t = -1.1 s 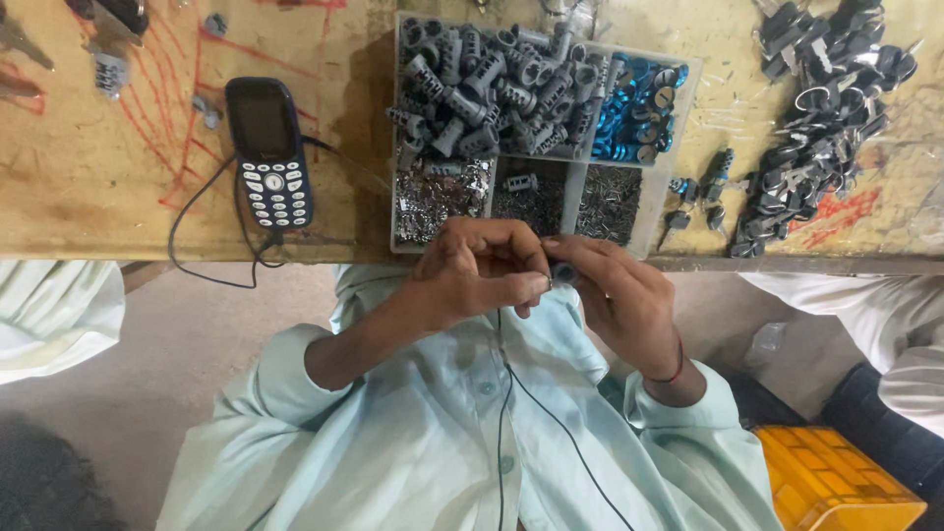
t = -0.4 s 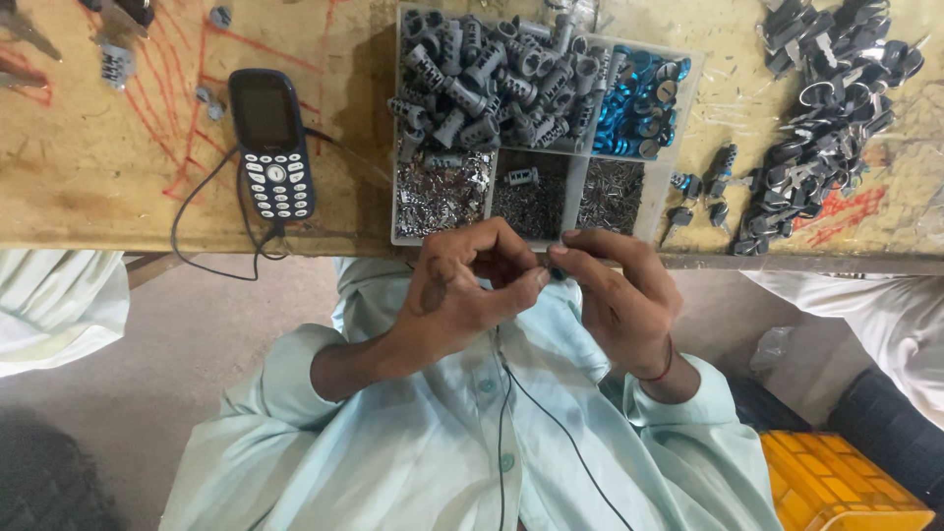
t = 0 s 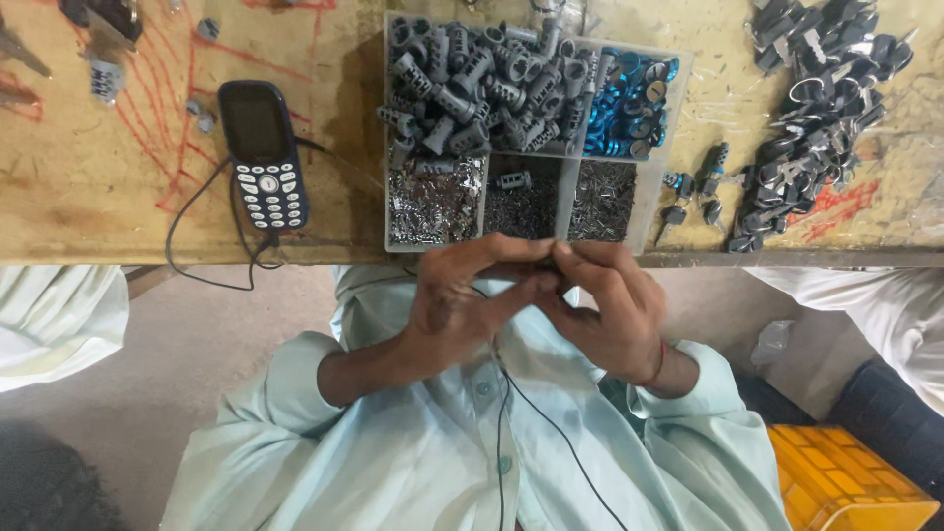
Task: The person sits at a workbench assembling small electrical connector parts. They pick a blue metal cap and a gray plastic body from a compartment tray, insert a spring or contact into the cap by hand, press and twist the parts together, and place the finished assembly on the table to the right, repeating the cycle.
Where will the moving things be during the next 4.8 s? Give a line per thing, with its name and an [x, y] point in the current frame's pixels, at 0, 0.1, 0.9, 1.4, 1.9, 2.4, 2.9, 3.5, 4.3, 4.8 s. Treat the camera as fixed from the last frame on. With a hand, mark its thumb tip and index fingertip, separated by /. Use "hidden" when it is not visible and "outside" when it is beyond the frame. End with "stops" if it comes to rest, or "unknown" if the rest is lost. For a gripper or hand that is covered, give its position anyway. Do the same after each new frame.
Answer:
gray slotted plastic body: [540, 268] [511, 267] [546, 257] [551, 263] [545, 253] [557, 272] [533, 267] hidden hidden hidden
blue metal cap: hidden hidden [578, 256] [564, 263] [559, 254] [570, 274] hidden hidden hidden hidden
black keys on ring with lock cylinder: [676, 199] [676, 199] [676, 199] [676, 199] [676, 199] [615, 240] [558, 238] hidden hidden hidden
left hand: [540, 281]/[545, 245] [529, 275]/[533, 250] [535, 278]/[550, 262] [539, 280]/[549, 272] [546, 268]/[558, 240] [551, 289]/[564, 257] [538, 284]/[538, 250] [454, 248]/[451, 238] [497, 242]/[506, 226] [535, 256]/[544, 230]
right hand: [548, 271]/[556, 242] [589, 216]/[589, 194] [588, 265]/[573, 239] [581, 265]/[581, 233] [675, 229]/[685, 218] [597, 262]/[654, 250] [527, 291]/[563, 249] [542, 236]/[550, 215] [567, 228]/[561, 231] [562, 241]/[550, 245]

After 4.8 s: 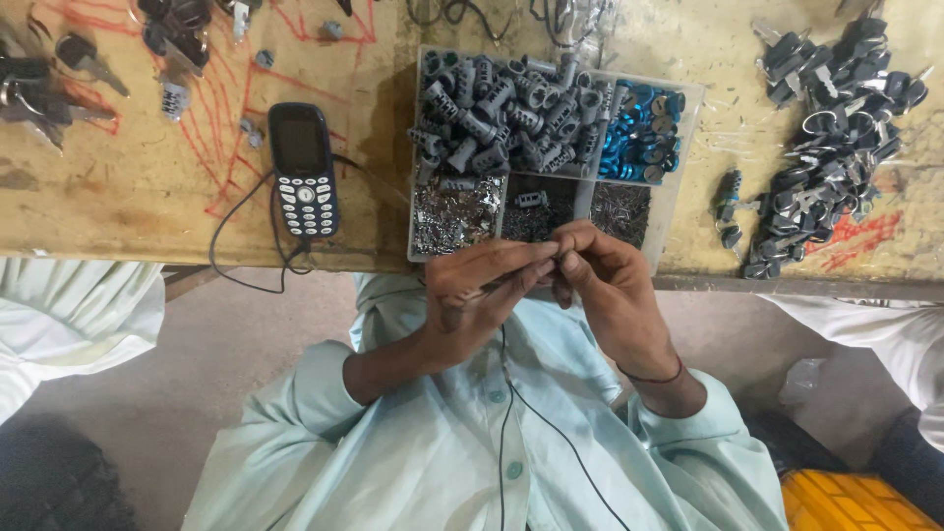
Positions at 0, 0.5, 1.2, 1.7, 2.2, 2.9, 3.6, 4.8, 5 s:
gray slotted plastic body: [531, 199] [531, 199] [531, 199] [531, 199] [531, 199] [531, 199] [531, 199] [554, 284] [549, 284]
left hand: [539, 267]/[548, 242] [541, 276]/[559, 255] [532, 278]/[538, 265] [538, 273]/[539, 263] [555, 278]/[557, 268] [541, 292]/[550, 280] [520, 285]/[528, 270] [529, 290]/[525, 286] [534, 293]/[526, 290]
right hand: [567, 256]/[556, 259] [568, 268]/[558, 266] [556, 268]/[569, 215] [617, 236]/[621, 227] [601, 266]/[612, 254] [563, 300]/[573, 285] [542, 288]/[544, 277] [560, 280]/[550, 263] [572, 283]/[549, 271]

